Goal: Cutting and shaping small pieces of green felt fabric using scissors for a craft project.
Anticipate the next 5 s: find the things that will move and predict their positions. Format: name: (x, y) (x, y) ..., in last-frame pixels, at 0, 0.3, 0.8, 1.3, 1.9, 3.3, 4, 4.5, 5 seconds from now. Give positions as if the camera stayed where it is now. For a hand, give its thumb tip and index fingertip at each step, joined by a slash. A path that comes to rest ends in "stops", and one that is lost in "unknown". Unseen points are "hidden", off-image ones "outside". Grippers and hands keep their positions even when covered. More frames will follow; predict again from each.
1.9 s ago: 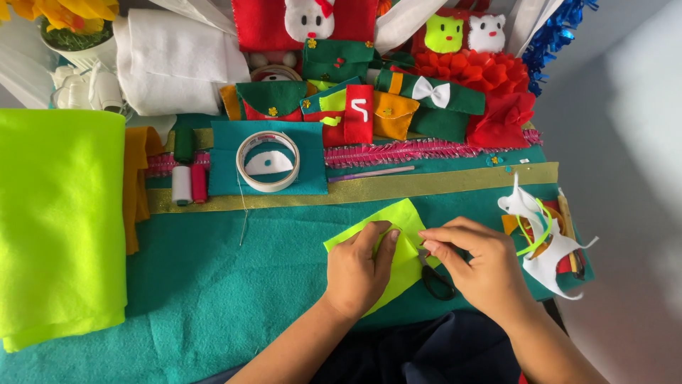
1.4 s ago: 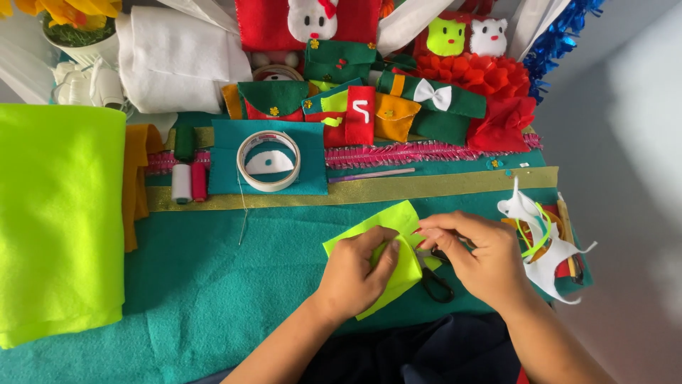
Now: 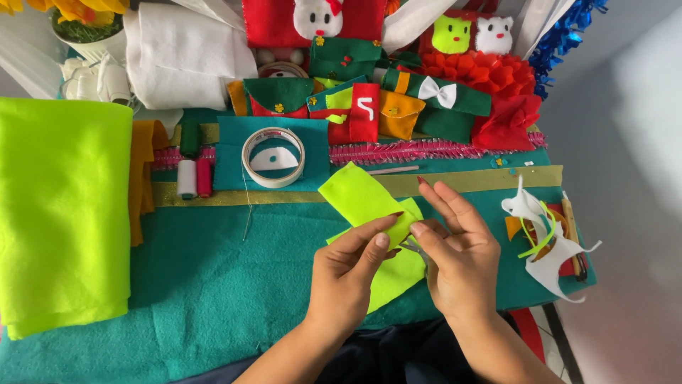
small folded neon green felt piece: (369, 207) (365, 213) (377, 215) (381, 220) (376, 224) (379, 222) (389, 224) (392, 230) (395, 232)
small sewing pin: hidden (438, 212) (456, 226) (434, 260) (428, 248) (430, 238) (431, 256) (439, 255) (435, 263)
left hand: (385, 239)/(396, 219) (387, 245)/(389, 218) (402, 256)/(401, 225) (405, 264)/(398, 224) (409, 268)/(396, 228) (409, 269)/(400, 225) (417, 277)/(415, 229) (406, 267)/(414, 230) (406, 261)/(417, 237)
right hand: (418, 228)/(437, 186) (459, 225)/(460, 209) (478, 232)/(487, 220) (454, 263)/(463, 250) (441, 253)/(451, 241) (438, 242)/(435, 232) (439, 251)/(433, 256) (449, 251)/(444, 243) (445, 252)/(436, 256)

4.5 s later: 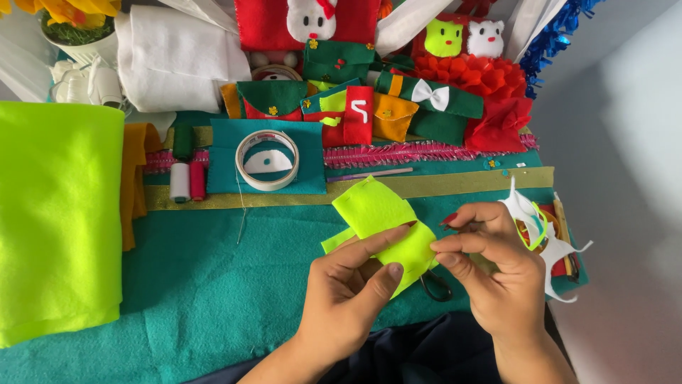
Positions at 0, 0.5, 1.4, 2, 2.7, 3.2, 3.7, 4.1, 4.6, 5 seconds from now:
small folded neon green felt piece: (386, 231) (388, 233) (382, 229) (384, 229) (381, 229) (383, 253) (360, 250) (360, 245) (341, 223) (327, 223)
black-handled scissors: (428, 277) (428, 277) (428, 277) (428, 277) (428, 277) (428, 277) (428, 277) (428, 277) (422, 256) (424, 258)
left hand: (399, 269)/(407, 231) (400, 262)/(410, 238) (408, 269)/(403, 241) (408, 271)/(399, 232) (405, 276)/(393, 237) (381, 264)/(382, 236) (345, 238)/(301, 185) (385, 274)/(353, 216) (376, 254)/(332, 192) (365, 243)/(339, 205)
right hand: (442, 252)/(438, 244) (438, 253)/(429, 257) (428, 257)/(423, 264) (433, 257)/(434, 252) (435, 257)/(432, 254) (399, 277)/(403, 257) (400, 283)/(403, 283) (403, 286)/(406, 278) (440, 271)/(448, 250) (444, 291)/(449, 256)

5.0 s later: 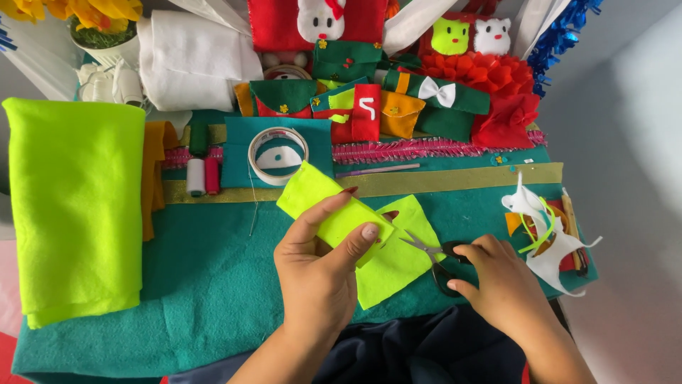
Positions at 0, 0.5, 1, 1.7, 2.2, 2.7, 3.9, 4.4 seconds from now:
small folded neon green felt piece: (336, 212) (356, 214) (367, 224) (370, 226) (369, 227) (372, 227) (373, 227) (381, 237)
black-handled scissors: (430, 251) (465, 265) (454, 290) (455, 289) (455, 291) (455, 290) (462, 295) (462, 298)
left hand: (373, 232)/(347, 196) (397, 246)/(369, 197) (414, 258)/(388, 207) (417, 263)/(393, 208) (417, 264)/(389, 206) (421, 267)/(393, 207) (422, 270)/(398, 211) (428, 284)/(409, 222)
right hand: (452, 285)/(456, 252) (456, 298)/(473, 279) (468, 326)/(456, 343) (462, 333)/(458, 347) (465, 336)/(464, 351) (463, 339)/(467, 350) (466, 347)/(479, 349) (464, 357)/(480, 350)

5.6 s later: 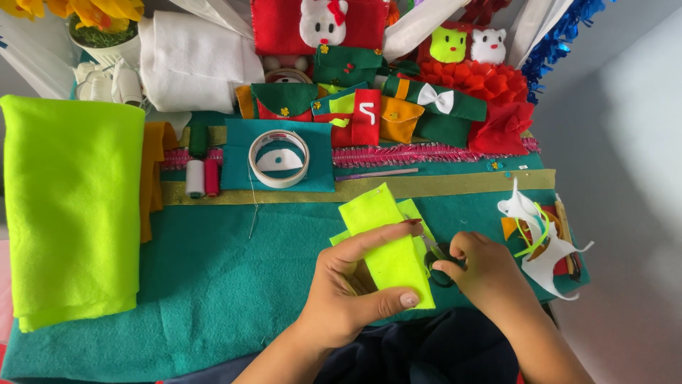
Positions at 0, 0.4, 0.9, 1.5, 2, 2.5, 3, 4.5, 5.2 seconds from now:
small folded neon green felt piece: (387, 247) (384, 249) (385, 246) (386, 248) (395, 255) (396, 256) (397, 256) (413, 277) (413, 280)
black-handled scissors: (432, 247) (451, 237) (456, 313) (451, 314) (454, 309) (455, 307) (455, 308) (463, 319) (463, 319)
left hand: (415, 297)/(412, 231) (418, 301)/(413, 233) (419, 280)/(414, 246) (414, 279)/(401, 238) (422, 286)/(412, 245) (424, 286)/(411, 244) (424, 287)/(412, 245) (440, 311)/(427, 259) (439, 316)/(427, 263)
right hand: (437, 264)/(459, 265) (457, 261)/(469, 254) (469, 372)/(468, 359) (451, 362)/(462, 355) (453, 360)/(463, 350) (453, 360)/(464, 350) (450, 354)/(465, 348) (462, 366)/(479, 354) (456, 359)/(485, 356)

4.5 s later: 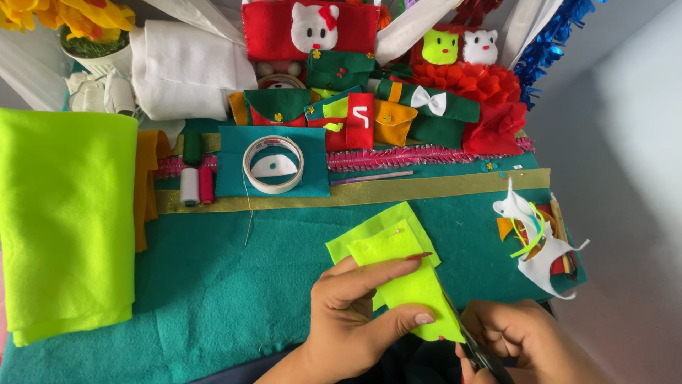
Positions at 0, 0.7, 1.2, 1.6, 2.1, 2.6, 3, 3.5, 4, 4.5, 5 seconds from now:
small folded neon green felt piece: (405, 283) (405, 285) (411, 292) (412, 295) (419, 307) (418, 306) (422, 310) (390, 251) (360, 235) (369, 242) (370, 241)
black-handled scissors: (458, 321) (459, 321) (458, 317) (458, 314) (461, 319) (459, 317) (463, 316) (463, 284) (443, 309) stops
left hand: (432, 316)/(418, 264) (431, 321)/(419, 268) (433, 330)/(419, 262) (436, 334)/(421, 263) (441, 347)/(431, 278) (437, 345)/(434, 282) (440, 348)/(440, 282) (406, 279)/(392, 235) (400, 277)/(369, 218) (414, 290)/(382, 228) (416, 285)/(383, 226)
right hand: (458, 369)/(475, 356) (453, 362)/(481, 358) (454, 362)/(474, 358) (458, 364)/(480, 357) (460, 369)/(475, 360) (466, 368)/(480, 360) (463, 359)/(446, 343) (466, 298)/(459, 313) (438, 364)/(457, 350) (437, 355)/(458, 352) (443, 360)/(454, 354)

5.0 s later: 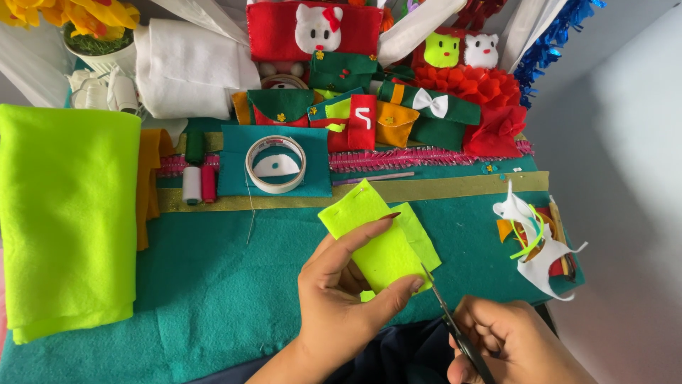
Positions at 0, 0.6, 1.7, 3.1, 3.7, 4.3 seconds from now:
small folded neon green felt piece: (375, 240) (384, 242) (402, 251) (412, 258) stops
black-handled scissors: (444, 306) (446, 306) (448, 299) (450, 295) stops
left hand: (421, 284)/(387, 225) (429, 289)/(399, 229) (442, 298)/(410, 221) (447, 307)/(424, 230) (446, 305)/(430, 235) (446, 303)/(432, 235)
right hand: (444, 359)/(455, 353) (441, 366)/(451, 352) (438, 344)/(465, 347) (436, 335)/(476, 337) (443, 337)/(483, 331) (436, 337)/(469, 331)

